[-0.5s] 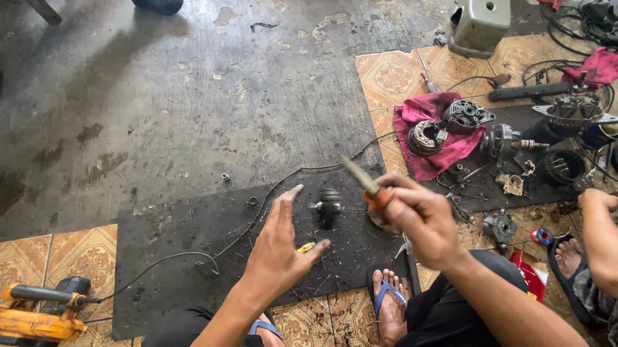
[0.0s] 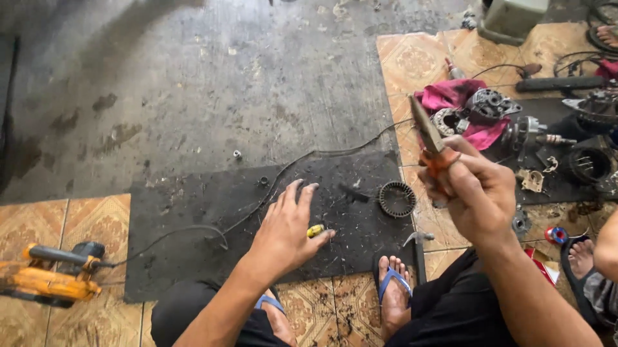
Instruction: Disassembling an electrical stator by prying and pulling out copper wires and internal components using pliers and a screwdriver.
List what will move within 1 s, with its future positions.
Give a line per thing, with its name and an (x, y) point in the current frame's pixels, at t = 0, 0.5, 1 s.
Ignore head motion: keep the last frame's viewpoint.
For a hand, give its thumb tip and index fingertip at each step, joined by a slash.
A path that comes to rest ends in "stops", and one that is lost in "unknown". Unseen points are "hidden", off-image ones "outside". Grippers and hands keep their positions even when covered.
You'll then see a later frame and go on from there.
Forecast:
orange-handled pliers: (434, 149) (479, 167) (584, 148)
left hand: (332, 235)/(312, 185) (334, 247)/(319, 206) (335, 251)/(322, 223)
right hand: (452, 169)/(434, 171) (497, 196)/(472, 203) (583, 144)/(550, 149)

